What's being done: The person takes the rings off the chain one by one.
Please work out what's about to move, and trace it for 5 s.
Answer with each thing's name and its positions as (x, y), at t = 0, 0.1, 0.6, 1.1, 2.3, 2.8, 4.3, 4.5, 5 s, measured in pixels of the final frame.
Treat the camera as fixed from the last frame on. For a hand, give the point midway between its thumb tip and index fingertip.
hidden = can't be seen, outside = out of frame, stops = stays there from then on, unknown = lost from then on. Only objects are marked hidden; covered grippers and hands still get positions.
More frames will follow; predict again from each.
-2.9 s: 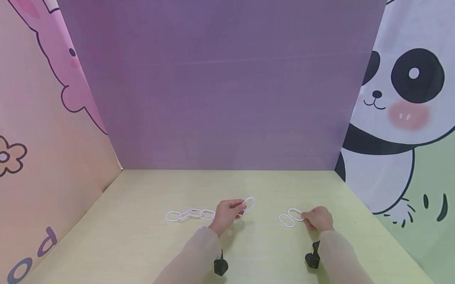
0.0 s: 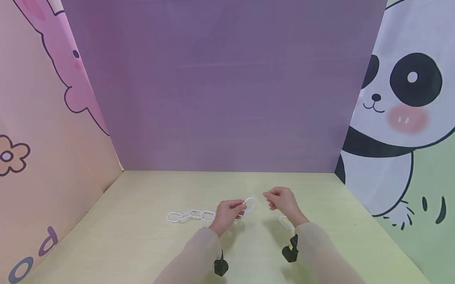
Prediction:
right hand: (272, 193) (270, 193) (266, 194) (263, 196) stops

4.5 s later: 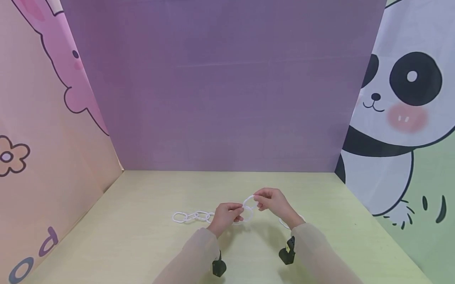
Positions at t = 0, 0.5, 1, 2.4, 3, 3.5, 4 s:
right hand: (261, 195) (261, 195) (261, 199) (258, 204) stops

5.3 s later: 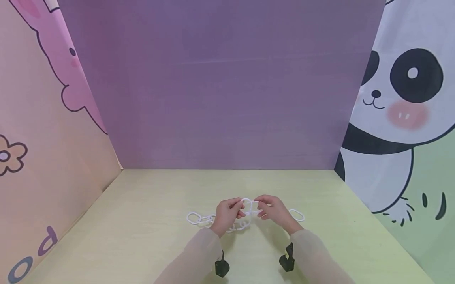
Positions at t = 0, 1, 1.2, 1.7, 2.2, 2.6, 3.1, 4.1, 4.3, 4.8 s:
white oval plastic ring: (253, 207) (265, 209) (266, 210) (268, 216) (268, 218) (268, 221) (268, 222) stops
right hand: (264, 199) (275, 202) (276, 204) (276, 210) (278, 213) (278, 215) (278, 217) (279, 215) (279, 210) (279, 199)

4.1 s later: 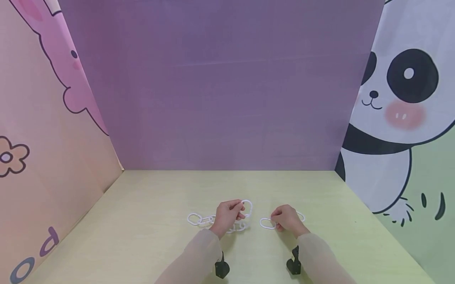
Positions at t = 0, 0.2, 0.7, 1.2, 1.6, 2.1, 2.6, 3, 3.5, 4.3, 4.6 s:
right hand: (278, 216) (279, 212) (278, 201) (273, 191) (268, 188) (263, 188) (255, 193) (251, 196) (250, 199) (250, 203) (250, 203)

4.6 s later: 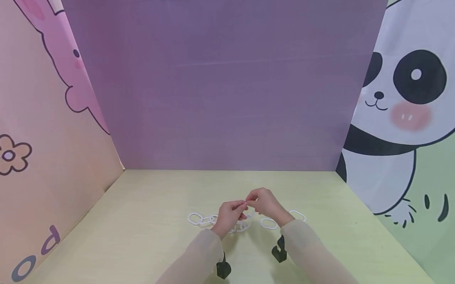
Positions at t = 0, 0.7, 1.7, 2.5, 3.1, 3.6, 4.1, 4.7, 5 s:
white oval plastic ring: (249, 208) (251, 204) (251, 198) (251, 198) (248, 199) stops
right hand: (254, 201) (258, 195) (261, 189) (263, 190) (259, 194) (258, 196) stops

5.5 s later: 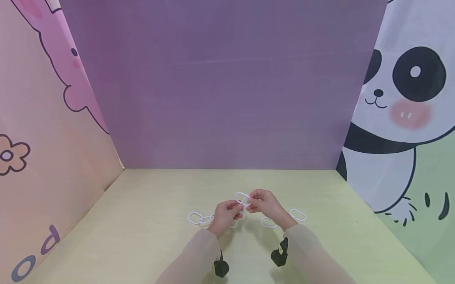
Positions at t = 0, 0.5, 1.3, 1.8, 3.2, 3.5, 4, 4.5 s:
white oval plastic ring: (244, 199) (244, 199) (258, 191) (262, 194) (266, 205) (269, 208) stops
right hand: (257, 198) (259, 197) (272, 189) (275, 192) (279, 202) (282, 205) stops

